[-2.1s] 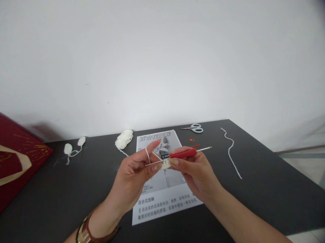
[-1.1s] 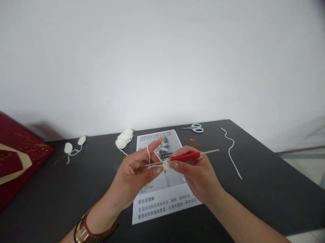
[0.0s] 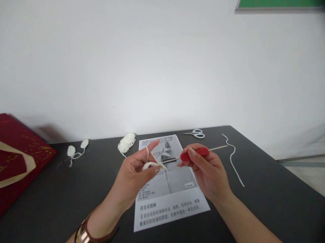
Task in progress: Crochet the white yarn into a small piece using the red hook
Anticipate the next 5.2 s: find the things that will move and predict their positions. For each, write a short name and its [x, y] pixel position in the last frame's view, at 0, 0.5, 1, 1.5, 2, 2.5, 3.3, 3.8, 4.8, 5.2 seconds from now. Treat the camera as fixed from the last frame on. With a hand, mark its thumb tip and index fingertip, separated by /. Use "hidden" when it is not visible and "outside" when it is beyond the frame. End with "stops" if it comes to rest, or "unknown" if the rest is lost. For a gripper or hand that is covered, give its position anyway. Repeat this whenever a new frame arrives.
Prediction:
red-handled crochet hook: [193, 154] [201, 162] [190, 178] [187, 168] [193, 164] [192, 162] [192, 167] [194, 165] [193, 167] [190, 166]
white crocheted strip: [154, 165] [154, 166] [155, 162] [158, 163] [159, 162] [165, 182] [164, 192] [166, 186] [160, 173] [158, 169]
left hand: [163, 165]/[160, 145] [163, 165]/[161, 163] [161, 161]/[149, 138] [164, 162]/[157, 141] [145, 147]/[151, 147] [138, 147]/[143, 145] [123, 133]/[141, 126] [144, 145]/[155, 166] [169, 165]/[170, 139] [166, 167]/[164, 138]
right hand: [190, 149]/[186, 153] [193, 160]/[189, 162] [175, 172]/[171, 165] [170, 164]/[170, 161] [175, 162]/[176, 158] [176, 172]/[176, 167] [178, 180]/[176, 174] [180, 173]/[178, 168] [175, 170]/[173, 167] [174, 166]/[171, 161]

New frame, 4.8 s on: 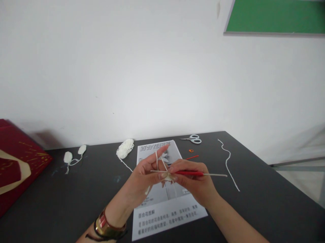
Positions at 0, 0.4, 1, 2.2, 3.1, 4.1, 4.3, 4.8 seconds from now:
red-handled crochet hook: [188, 173] [186, 172] [180, 164] [179, 162] [177, 173] [189, 176] [191, 178] [193, 180]
white crocheted strip: [158, 179] [156, 176] [150, 175] [150, 175] [142, 185] [141, 194] stops
left hand: [167, 172]/[167, 146] [163, 173]/[162, 145] [156, 172]/[160, 143] [153, 171]/[154, 141] [144, 181]/[156, 148] [141, 193]/[163, 159] stops
right hand: [172, 176]/[170, 173] [171, 172]/[168, 167] [179, 162]/[176, 161] [182, 157]/[178, 157] [177, 174]/[172, 170] [190, 174]/[185, 178] [192, 177]/[186, 179] [192, 181]/[186, 181]

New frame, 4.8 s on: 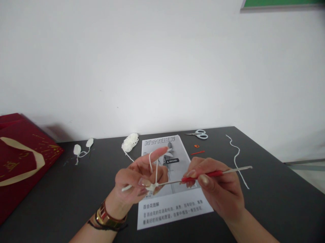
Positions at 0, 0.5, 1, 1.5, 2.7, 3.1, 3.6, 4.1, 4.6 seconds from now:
red-handled crochet hook: [202, 176] [209, 196] [189, 195] [176, 187] [212, 176] [193, 158] [199, 159] [190, 158] [186, 159]
white crocheted strip: [145, 186] [150, 174] [152, 169] [150, 165] [150, 170] [154, 168] [151, 167] [153, 164] [154, 163]
left hand: [145, 185]/[166, 151] [155, 174]/[166, 144] [159, 168]/[163, 140] [155, 164]/[158, 135] [155, 173]/[162, 144] [161, 170]/[163, 141] [161, 170]/[167, 142] [162, 169]/[166, 140] [164, 167]/[164, 140]
right hand: [200, 177]/[193, 177] [196, 192]/[187, 188] [187, 201]/[178, 193] [181, 203]/[168, 197] [207, 178]/[198, 176] [194, 150]/[189, 156] [199, 152]/[193, 158] [190, 151]/[186, 157] [186, 153]/[180, 157]

